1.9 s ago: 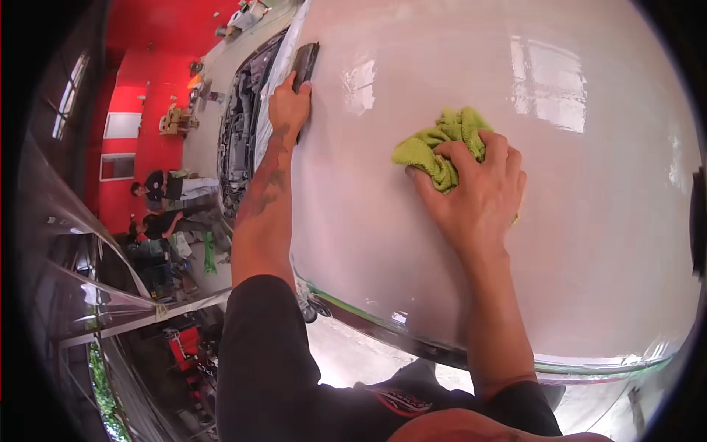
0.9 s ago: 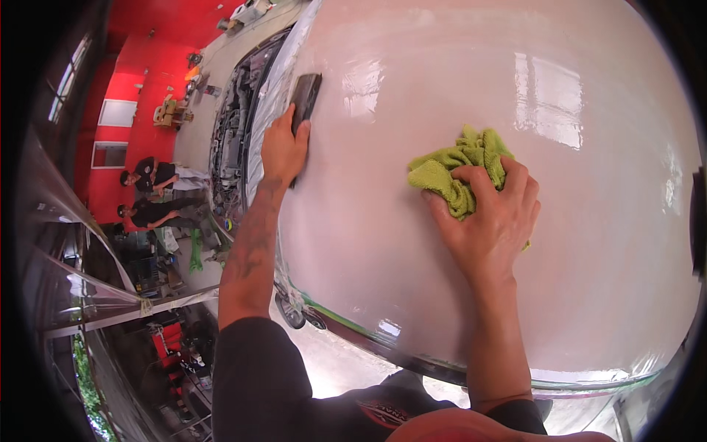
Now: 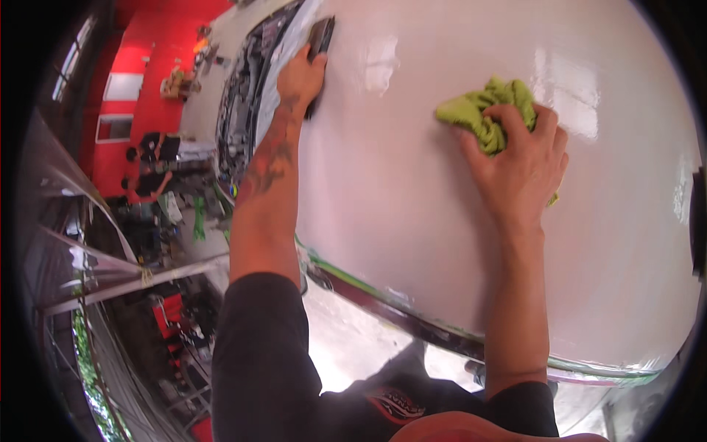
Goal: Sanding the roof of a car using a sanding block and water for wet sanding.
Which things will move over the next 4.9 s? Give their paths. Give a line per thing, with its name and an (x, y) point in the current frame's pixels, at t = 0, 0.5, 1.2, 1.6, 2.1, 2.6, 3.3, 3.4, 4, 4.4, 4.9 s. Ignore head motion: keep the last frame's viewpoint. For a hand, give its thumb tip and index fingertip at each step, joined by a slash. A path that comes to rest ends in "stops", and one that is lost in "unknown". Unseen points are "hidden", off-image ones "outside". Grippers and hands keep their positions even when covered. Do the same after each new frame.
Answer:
black sanding block: (315, 63) (318, 132) (341, 179) (322, 107) (330, 101) (324, 108) (366, 177) (345, 148) (318, 124) (338, 154) (330, 132)
green microfiber cloth: (496, 124) (506, 117) (518, 118) (512, 121) (516, 117) stops
left hand: (324, 56)/(307, 46) (335, 132)/(317, 113) (357, 176)/(338, 152) (337, 106)/(320, 92) (348, 99)/(331, 85) (342, 104)/(325, 89) (380, 184)/(362, 156) (363, 152)/(343, 127) (335, 118)/(315, 103) (356, 156)/(334, 135) (349, 136)/(323, 120)
right hand: (465, 139)/(488, 121) (479, 126)/(507, 108) (496, 126)/(520, 111) (483, 127)/(509, 113) (494, 126)/(516, 113) (491, 120)/(515, 107) (496, 125)/(519, 111) (491, 122)/(513, 108) (492, 121)/(513, 105) (495, 121)/(515, 104) (488, 122)/(513, 104)

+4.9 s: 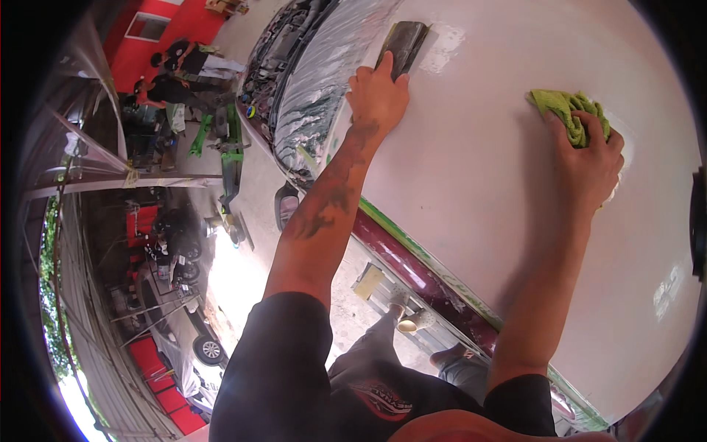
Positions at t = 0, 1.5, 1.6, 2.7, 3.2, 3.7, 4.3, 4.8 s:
black sanding block: (389, 72) (384, 118) (379, 95) (414, 19) (451, 35) (435, 20) (439, 44) (435, 22)
left hand: (407, 82)/(385, 59) (394, 136)/(382, 106) (389, 113)/(376, 86) (415, 33)/(401, 13) (455, 47)/(445, 19) (443, 32)/(430, 8) (453, 48)/(439, 21) (451, 25)/(435, 6)
right hand: (552, 120)/(575, 116) (552, 122)/(577, 119) (550, 121)/(575, 117) (535, 124)/(559, 120) (532, 128)/(558, 123) (533, 127)/(559, 121) (534, 123)/(559, 120) (527, 125)/(554, 118)

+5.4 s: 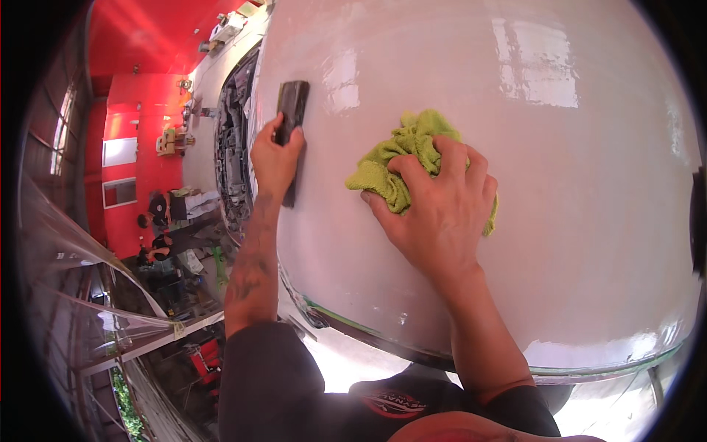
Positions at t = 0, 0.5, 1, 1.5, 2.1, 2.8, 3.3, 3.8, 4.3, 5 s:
black sanding block: (287, 140) (284, 140) (275, 137) (270, 149) (265, 173) (253, 99) (253, 100) (251, 101) (263, 119) (271, 91)
left hand: (291, 133)/(274, 120) (289, 132)/(270, 118) (277, 127)/(261, 115) (272, 136)/(257, 123) (268, 157)/(253, 144) (258, 89)/(245, 85) (259, 93)/(247, 87) (258, 91)/(245, 86) (276, 108)/(258, 93) (285, 82)/(267, 71)
right hand: (379, 200)/(396, 172) (383, 201)/(400, 173) (388, 203)/(403, 175) (390, 206)/(405, 177) (393, 207)/(404, 175) (395, 202)/(405, 175) (399, 203)/(405, 173) (393, 204)/(401, 175) (389, 207)/(401, 178) (388, 201)/(400, 172)

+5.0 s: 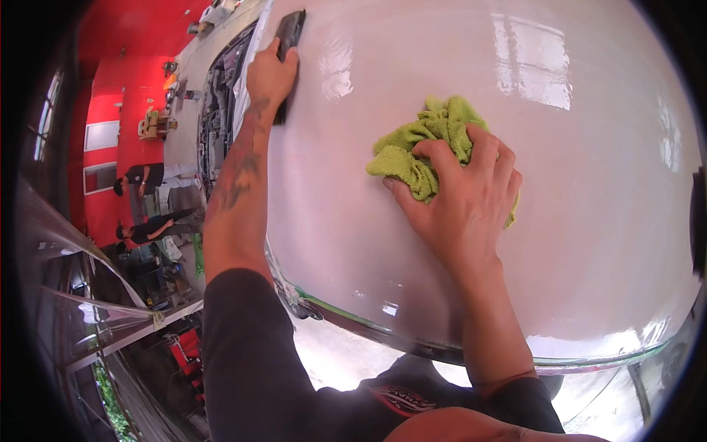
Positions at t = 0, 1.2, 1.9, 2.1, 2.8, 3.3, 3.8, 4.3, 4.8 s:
black sanding block: (283, 63) (299, 164) (262, 103) (266, 85) (273, 133) (314, 185) (339, 162) (318, 149) (288, 133)
green microfiber cloth: (440, 152) (454, 149) (439, 152) (447, 147) (452, 150) (449, 152) (456, 148) (453, 150) (450, 151)
left hand: (300, 55)/(280, 43) (308, 151)/(289, 123) (272, 89)/(255, 78) (277, 77)/(262, 68) (278, 117)/(261, 97) (323, 169)/(304, 134) (344, 149)/(329, 111) (324, 145)/(308, 113) (291, 126)/(276, 104)
right hand: (409, 183)/(426, 153) (425, 181)/(442, 154) (419, 184)/(434, 153) (430, 181)/(445, 149) (422, 184)/(440, 154) (421, 186)/(440, 153) (417, 183)/(435, 151) (413, 185)/(434, 154) (413, 187)/(432, 154)

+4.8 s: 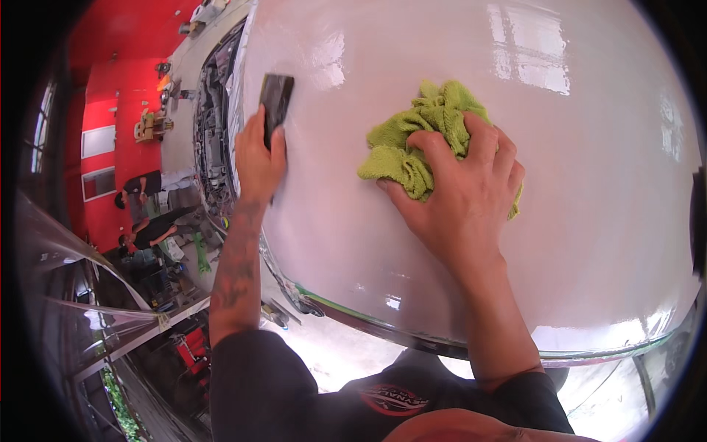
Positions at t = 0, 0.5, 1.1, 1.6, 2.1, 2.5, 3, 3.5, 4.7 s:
black sanding block: (270, 134) (254, 120) (281, 184) (272, 165) (290, 210) (270, 185) (261, 132) (246, 118) (324, 244)
green microfiber cloth: (435, 141) (432, 141) (434, 131) (439, 127) (440, 126) (430, 130) (421, 133) (416, 137) (433, 138)
left hand: (273, 126)/(256, 105) (262, 114)/(245, 98) (295, 180)/(272, 156) (284, 166)/(262, 148) (300, 208)/(276, 187) (287, 185)/(263, 167) (288, 133)/(267, 115) (262, 112)/(244, 101) (336, 250)/(315, 222)
right hand: (399, 181)/(416, 146) (405, 182)/(420, 146) (408, 163)/(427, 131) (413, 159)/(433, 124) (413, 156)/(435, 123) (404, 155)/(426, 119) (404, 164)/(423, 129) (388, 171)/(407, 132) (400, 167)/(421, 133)

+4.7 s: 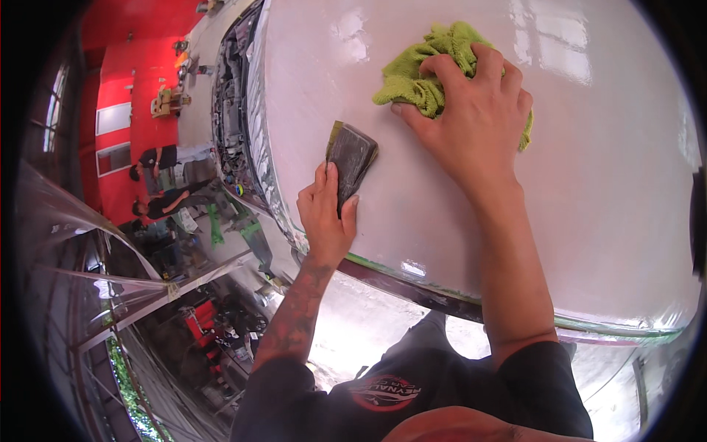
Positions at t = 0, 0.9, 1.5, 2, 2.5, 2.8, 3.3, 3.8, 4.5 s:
black sanding block: (337, 190) (311, 165) (319, 173) (362, 156) (354, 102) (302, 26) (310, 12) (358, 188) (453, 209)
green microfiber cloth: (445, 77) (446, 74) (444, 76) (480, 72) (476, 73) (469, 70) (458, 65) (441, 58) (629, 216)
left hand: (349, 198)/(329, 166) (310, 155)/(290, 134) (334, 174)/(309, 143) (376, 162)/(362, 122) (371, 106)/(356, 66) (316, 16)/(297, 1) (325, 2)/outside (377, 197)/(363, 162) (471, 222)/(487, 191)
right hand: (414, 104)/(433, 71) (413, 105)/(430, 69) (415, 103)/(432, 69) (450, 87)/(471, 68) (445, 89)/(467, 66) unknown

